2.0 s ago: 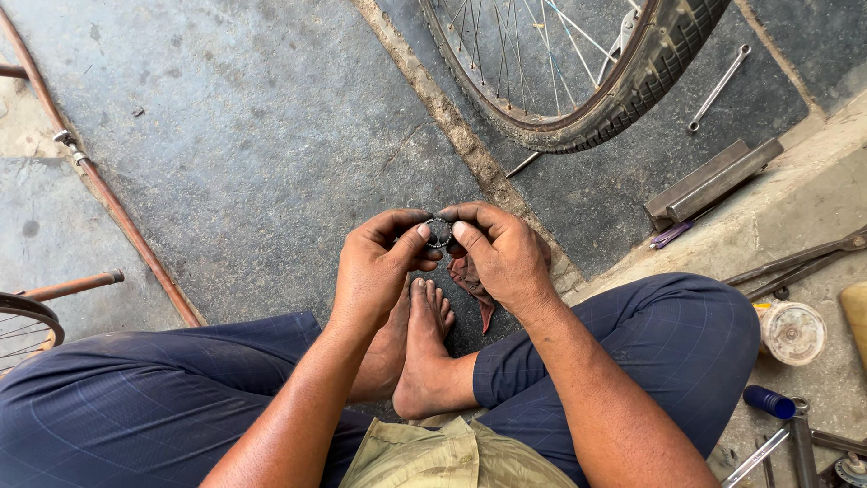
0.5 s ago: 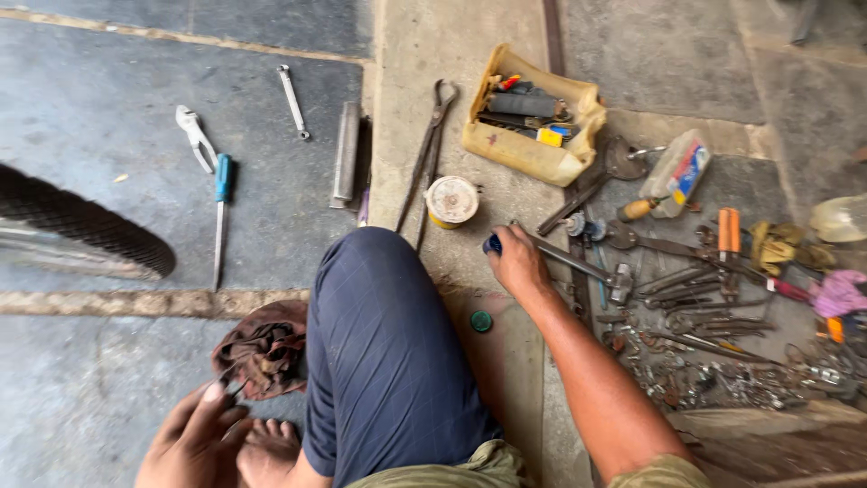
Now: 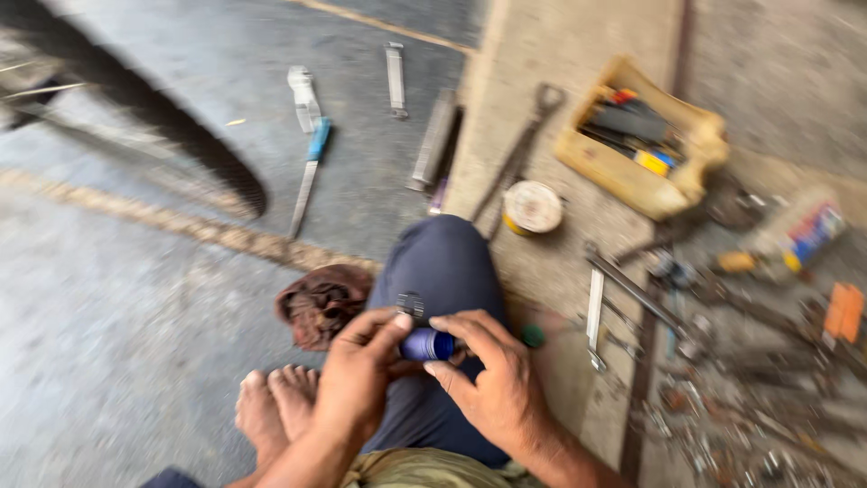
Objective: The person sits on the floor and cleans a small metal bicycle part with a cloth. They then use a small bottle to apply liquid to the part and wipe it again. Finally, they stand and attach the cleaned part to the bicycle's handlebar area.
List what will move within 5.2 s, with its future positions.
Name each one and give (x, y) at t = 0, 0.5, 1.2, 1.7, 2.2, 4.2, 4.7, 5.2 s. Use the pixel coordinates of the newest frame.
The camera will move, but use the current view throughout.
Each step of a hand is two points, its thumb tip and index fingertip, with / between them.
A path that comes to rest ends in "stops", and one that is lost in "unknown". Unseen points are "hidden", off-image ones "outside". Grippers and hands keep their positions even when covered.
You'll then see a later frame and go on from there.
small metal ball-bearing ring: (410, 306) (396, 323) (431, 338) (392, 328) (378, 340) hidden hidden (364, 316)
small blue bottle: (428, 344) (414, 360) (488, 357) (561, 294) (571, 292) hidden hidden hidden
left hand: (400, 319)/(407, 317) (396, 346)/(392, 335) (431, 360)/(428, 347) (375, 332)/(384, 332) (362, 337)/(373, 332) (267, 388)/(243, 390) (269, 373)/(248, 373) (272, 379)/(246, 376)
right hand: (433, 367)/(435, 321) (445, 351)/(436, 341) (496, 350)/(491, 342) (581, 298)/(591, 285) (588, 289)/(594, 274) unknown

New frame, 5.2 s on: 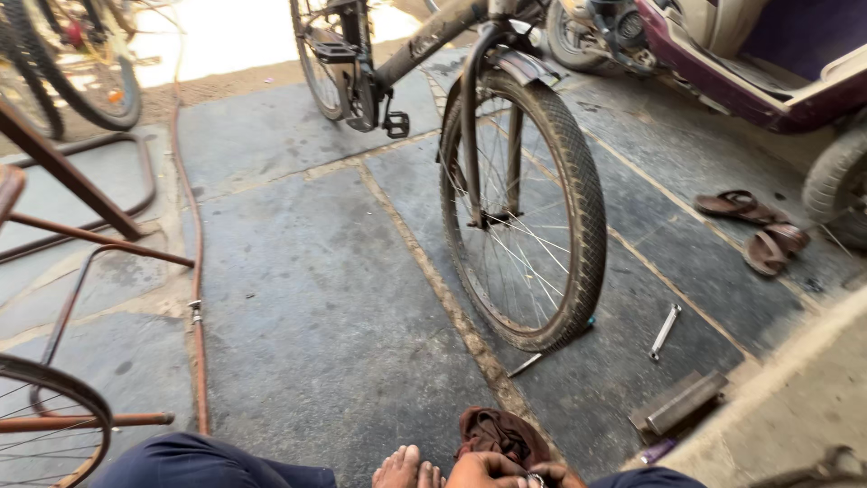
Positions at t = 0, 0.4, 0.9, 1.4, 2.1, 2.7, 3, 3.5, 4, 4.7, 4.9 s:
small metal ball-bearing ring: (534, 481) outside (540, 487) (539, 483) (529, 481) (526, 487) outside outside outside outside outside
left hand: (430, 462)/(413, 441) outside (533, 476)/(535, 479) (521, 479)/(530, 473) (521, 478)/(523, 472) (515, 479)/(518, 469) outside/(506, 486) outside outside outside outside
right hand: (530, 480)/(531, 469) outside (550, 484)/(550, 471) (549, 478)/(547, 465) (539, 485)/(538, 471) outside outside outside outside outside outside

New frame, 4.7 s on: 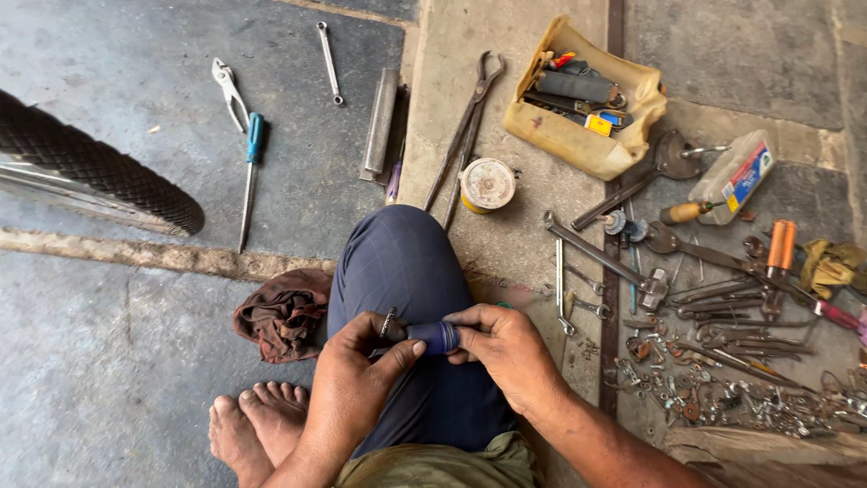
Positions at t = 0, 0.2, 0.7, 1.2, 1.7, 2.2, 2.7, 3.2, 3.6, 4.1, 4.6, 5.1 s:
small metal ball-bearing ring: (389, 323) (386, 319) (427, 295) (405, 304) (424, 313) (410, 337) (354, 413) (137, 429) (148, 437) (137, 443) (153, 431) (148, 432)
small blue bottle: (432, 338) (438, 334) (496, 293) (527, 259) (527, 259) (520, 254) (520, 254) (520, 254) hidden hidden hidden hidden
reddish-brown rag: (284, 314) (284, 314) (284, 314) (284, 314) (284, 314) (284, 314) (284, 314) (245, 321) (250, 303) (259, 285) stops
left hand: (421, 345)/(400, 338) (420, 344)/(403, 336) (456, 315)/(449, 315) (407, 311)/(420, 317) (421, 330)/(428, 328) (405, 346)/(409, 336) (345, 429)/(349, 409) (140, 451)/(137, 446) (150, 455)/(129, 440) (124, 455)/(122, 439) (135, 444)/(147, 424) (132, 442)/(150, 428)
right hand: (454, 332)/(445, 325) (458, 327)/(452, 319) (520, 290)/(516, 279) (538, 252)/(542, 247) (543, 251)/(544, 243) (452, 312)/(445, 302) (423, 314)/(421, 301) (253, 325)/(225, 317) (235, 308)/(224, 285) (278, 342)/(275, 341) (268, 350)/(262, 341) (155, 427)/(153, 415)

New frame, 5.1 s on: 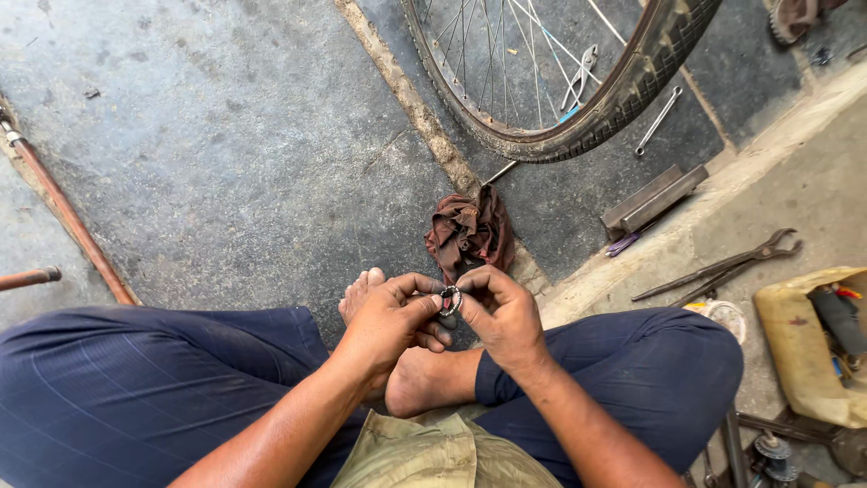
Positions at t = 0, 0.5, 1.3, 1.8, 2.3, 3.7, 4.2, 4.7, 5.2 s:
small metal ball-bearing ring: (448, 300) (450, 310) (452, 315) (450, 320) (453, 320) (453, 322) (494, 325) (842, 401) hidden
left hand: (440, 297)/(446, 296) (443, 307)/(451, 306) (439, 307)/(449, 301) (439, 310)/(449, 304) (440, 312)/(446, 307) (446, 327)/(441, 310) (482, 355)/(491, 338) (805, 454)/outside unknown
right hand: (457, 301)/(461, 291) (448, 304)/(456, 295) (452, 307)/(459, 296) (447, 315)/(455, 303) (453, 314)/(459, 298) (466, 330)/(463, 311) (501, 351)/(505, 331) (804, 415)/outside outside

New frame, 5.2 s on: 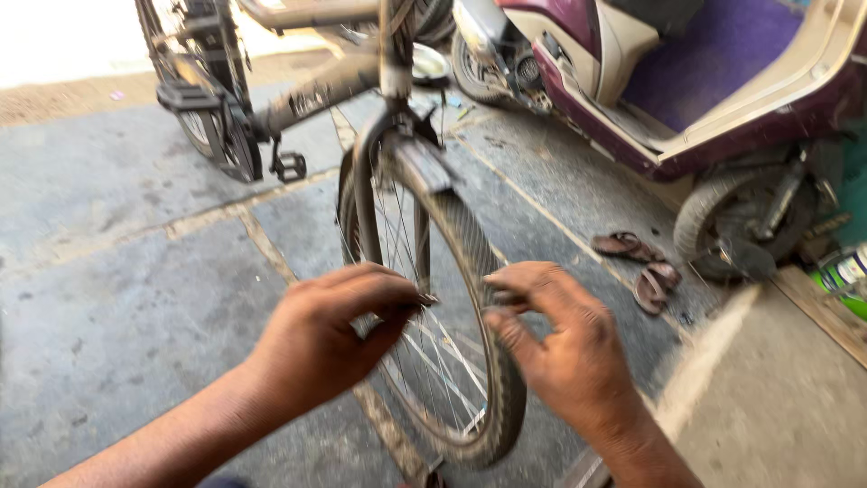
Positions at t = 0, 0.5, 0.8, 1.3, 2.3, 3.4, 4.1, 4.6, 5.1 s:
small metal ball-bearing ring: (425, 300) (332, 8) outside (297, 17) (298, 84) (304, 100) (310, 68) (317, 13) outside
dark metal headset collar nut: hidden (414, 14) (414, 14) (403, 4) outside outside outside outside outside
left hand: (403, 315)/(412, 297) (321, 12)/(319, 2) outside (289, 25)/(287, 12) (291, 89)/(290, 84) (295, 105)/(296, 103) (303, 74)/(303, 70) (308, 17)/(309, 10) (318, 15)/(316, 2)
right hand: (491, 321)/(497, 286) (455, 310)/(484, 285) (456, 215)/(469, 210) outside outside outside outside outside outside

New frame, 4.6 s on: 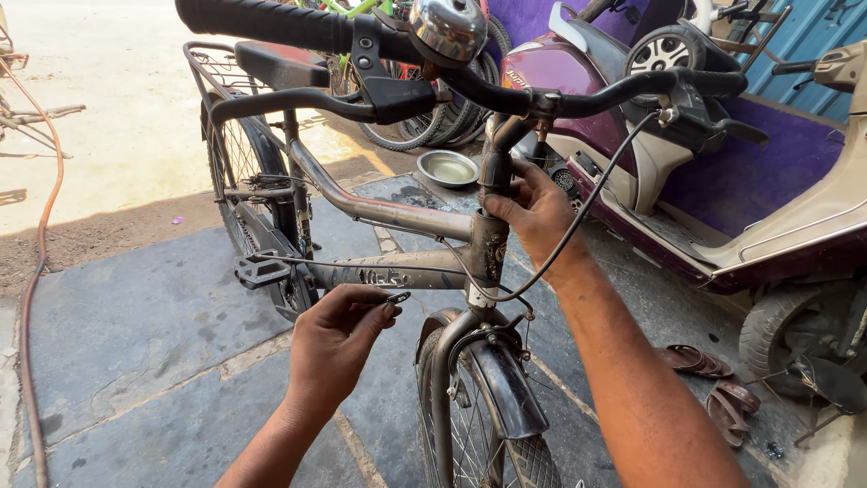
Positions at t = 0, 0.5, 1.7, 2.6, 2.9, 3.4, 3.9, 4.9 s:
small metal ball-bearing ring: (397, 298) (407, 294) (409, 305) (404, 313) (405, 314) (405, 315) (409, 310) (417, 312)
dark metal headset collar nut: (494, 194) (486, 204) (485, 199) (493, 193) (490, 192) (491, 194) (486, 192) (473, 200)
left hand: (387, 308)/(387, 295) (403, 314)/(402, 303) (405, 319)/(405, 309) (400, 328)/(399, 318) (401, 328)/(398, 319) (400, 328)/(400, 319) (402, 325)/(403, 316) (413, 328)/(411, 317)
right hand: (484, 200)/(494, 164) (494, 205)/(498, 167) (496, 194)/(478, 172) (486, 197)/(492, 147) (502, 189)/(501, 150) (474, 206)/(485, 155) (469, 201)/(497, 156) (496, 195)/(482, 164)

